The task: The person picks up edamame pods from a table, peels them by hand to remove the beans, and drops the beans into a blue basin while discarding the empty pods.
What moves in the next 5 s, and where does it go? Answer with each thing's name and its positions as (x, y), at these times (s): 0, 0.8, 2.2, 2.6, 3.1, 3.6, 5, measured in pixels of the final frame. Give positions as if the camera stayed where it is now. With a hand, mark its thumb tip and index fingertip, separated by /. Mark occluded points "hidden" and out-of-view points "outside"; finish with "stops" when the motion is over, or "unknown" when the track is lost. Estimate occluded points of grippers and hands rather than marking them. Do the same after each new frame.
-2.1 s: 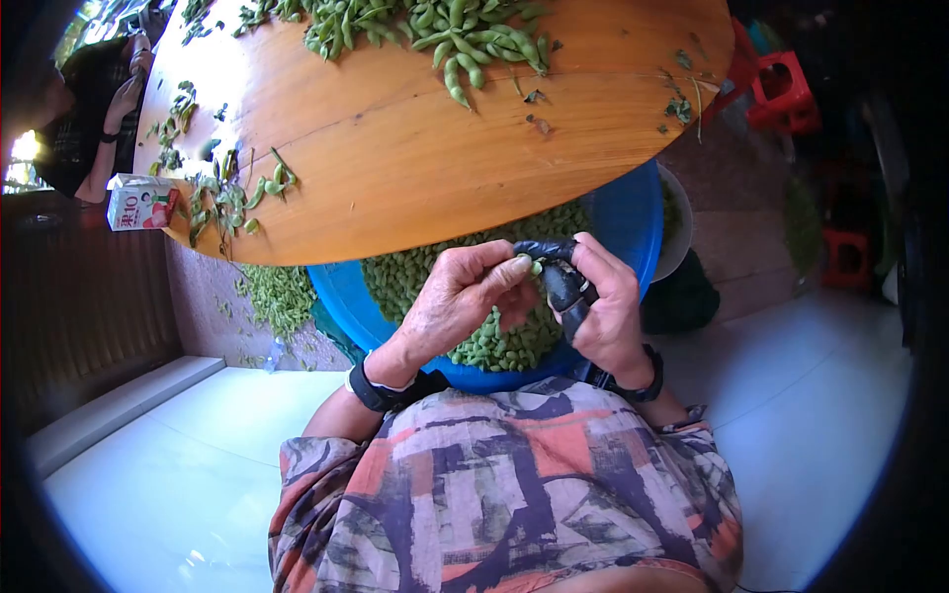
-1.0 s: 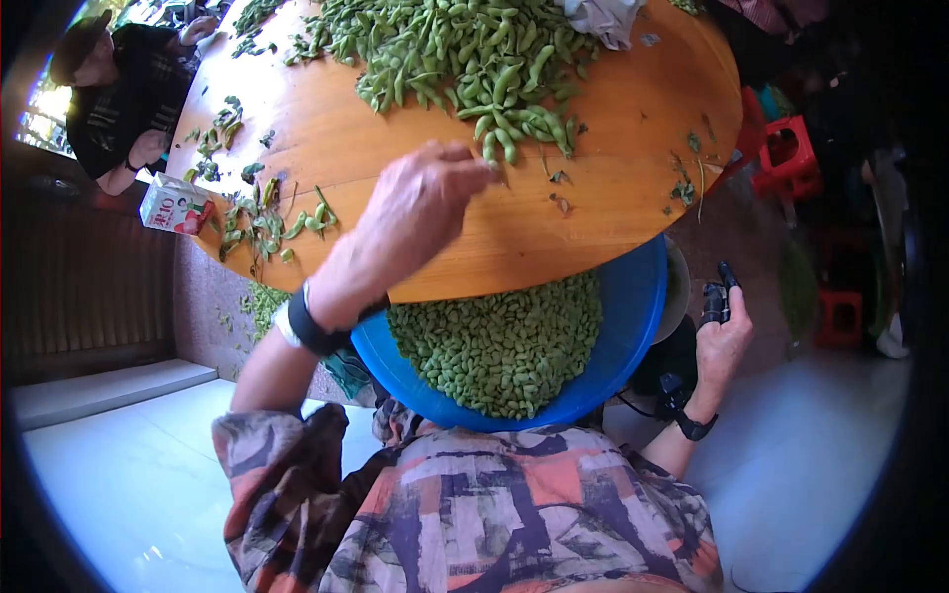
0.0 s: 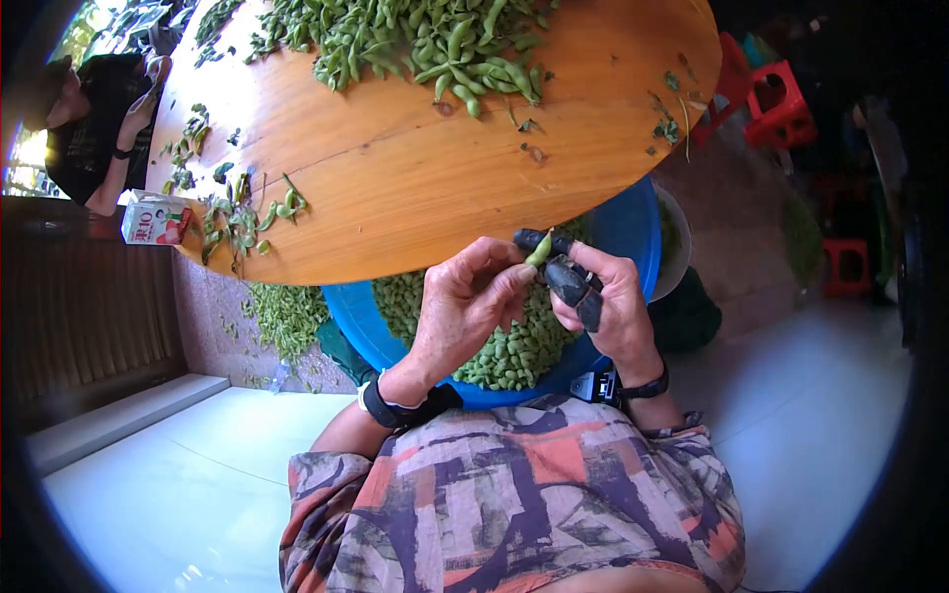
green edamame pod: (541, 251) (549, 282) (552, 280) (548, 268) (543, 270) (557, 278) hidden
green edamame pod: (442, 85) (442, 85) (442, 85) (442, 85) (442, 85) (442, 85) (520, 203)
left hand: (534, 271)/(524, 273) (540, 296)/(530, 264) (549, 283)/(566, 267) (547, 276)/(575, 253) (545, 296)/(555, 297) (543, 277)/(552, 306) (509, 220)/(512, 219)
right hand: (563, 273)/(535, 257) (564, 300)/(558, 293) (573, 322)/(568, 291) (559, 311)/(564, 281) (560, 321)/(561, 286) (566, 301)/(564, 283) (584, 245)/(558, 215)

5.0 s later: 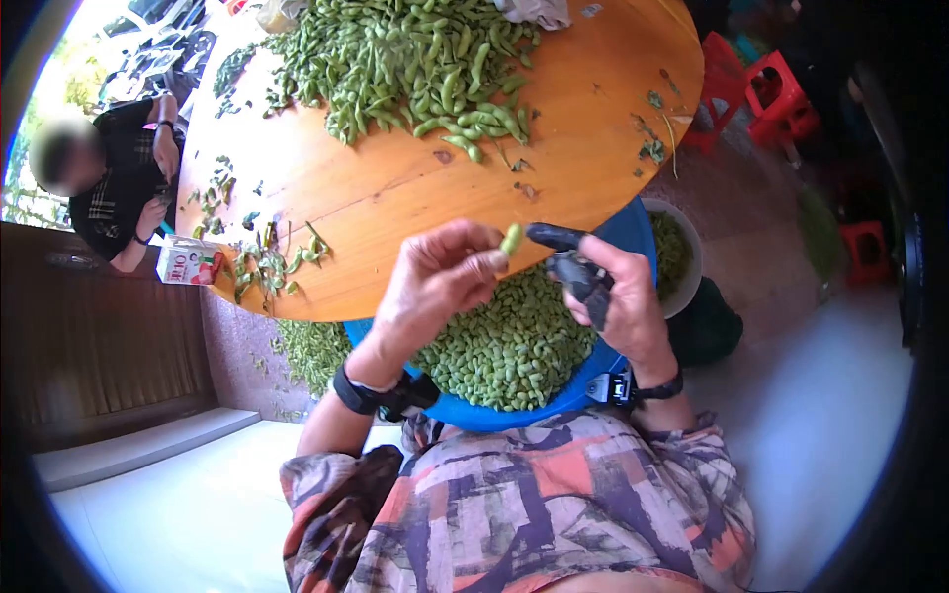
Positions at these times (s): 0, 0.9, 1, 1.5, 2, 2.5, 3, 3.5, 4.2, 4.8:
green edamame pod: (510, 240) (549, 320) (554, 311) (550, 328) (548, 316) (544, 311) hidden hidden hidden hidden
green edamame pod: hidden hidden hidden hidden hidden hidden hidden hidden (553, 293) (558, 312)
left hand: (500, 256)/(503, 255) (535, 325)/(547, 312) (540, 320)/(548, 313) (542, 322)/(538, 340) (531, 308)/(544, 310) (539, 307)/(550, 308) (459, 240)/(467, 227) (395, 140)/(398, 135) (533, 305)/(528, 308) (541, 323)/(545, 322)
right hand: (570, 272)/(546, 247) (588, 295)/(558, 315) (583, 307)/(561, 313) (577, 332)/(569, 316) (568, 327)/(569, 297) (561, 336)/(553, 310) (729, 283)/(726, 244) (680, 281)/(669, 259) (577, 307)/(565, 312) (585, 319)/(569, 325)

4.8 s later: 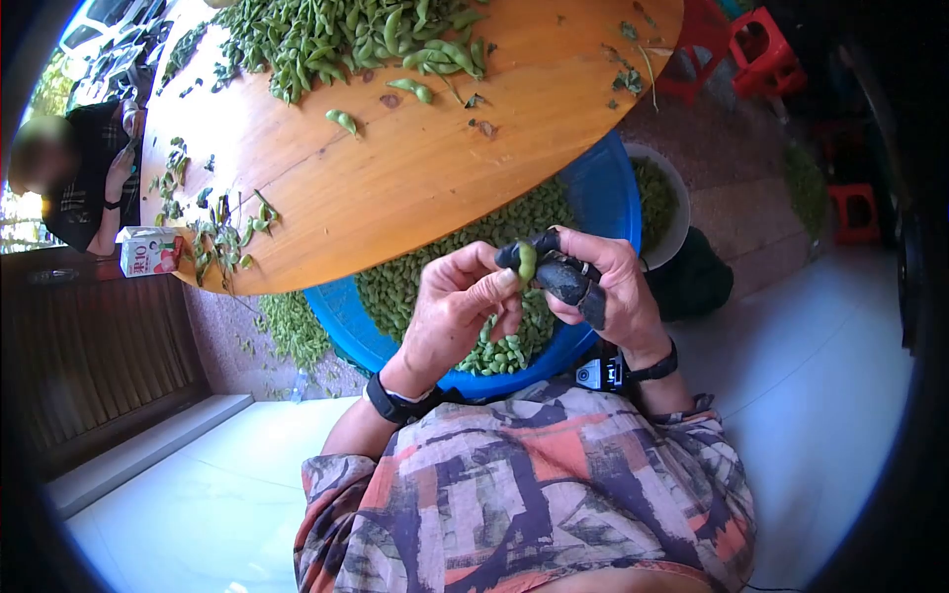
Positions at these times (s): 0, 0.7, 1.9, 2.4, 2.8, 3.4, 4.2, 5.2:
green edamame pod: (526, 261) (504, 262) (537, 279) (523, 281) (508, 280) (491, 290) (502, 279) (518, 274)
left hand: (508, 275)/(513, 274) (503, 271)/(507, 253) (527, 287)/(531, 286) (518, 283)/(522, 298) (499, 276)/(508, 299) (493, 295)/(487, 313) (497, 281)/(508, 303) (512, 286)/(525, 277)
right hand: (558, 268)/(541, 276) (568, 275)/(551, 266) (543, 287)/(542, 276) (549, 275)/(518, 247) (536, 268)/(501, 246) (508, 285)/(481, 260) (520, 286)/(500, 258) (540, 271)/(525, 238)

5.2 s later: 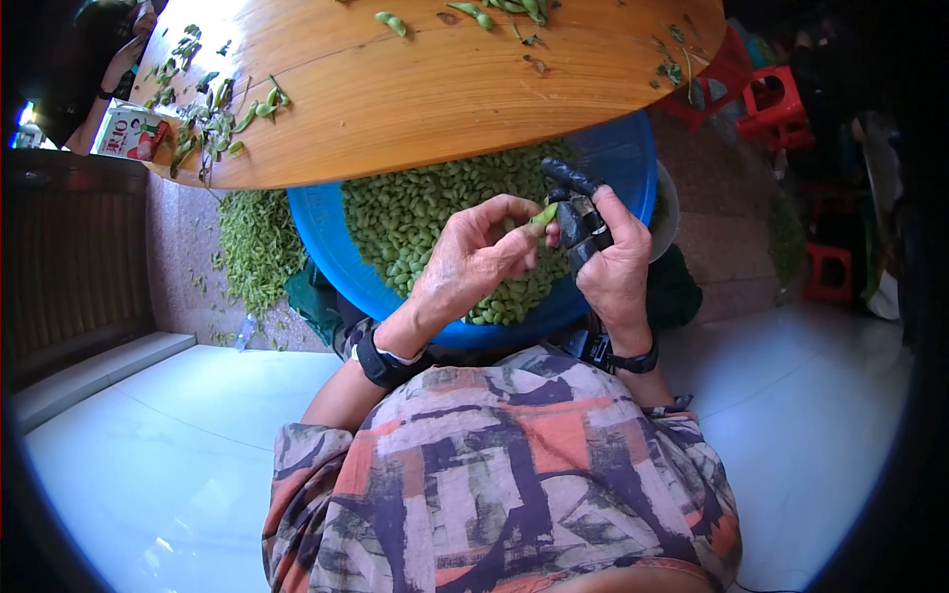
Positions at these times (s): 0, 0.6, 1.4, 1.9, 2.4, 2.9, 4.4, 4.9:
green edamame pod: (544, 216) (539, 208) (551, 205) (541, 198) (688, 188) hidden hidden hidden
green edamame pod: (391, 22) (391, 22) (391, 22) (391, 22) (391, 22) (380, 15) (547, 221) (548, 213)
left hand: (538, 226)/(549, 223) (537, 221)/(539, 219) (535, 230)/(510, 250) (530, 221)/(529, 250) (538, 290)/(546, 276) (383, 24)/(395, 12) (535, 232)/(532, 235) (526, 212)/(530, 229)
right hand: (566, 220)/(561, 180) (555, 222)/(547, 190) (553, 226)/(555, 191) (548, 226)/(534, 211) (695, 215)/(692, 199) (706, 238)/(703, 200) (576, 241)/(560, 231) (587, 240)/(574, 259)

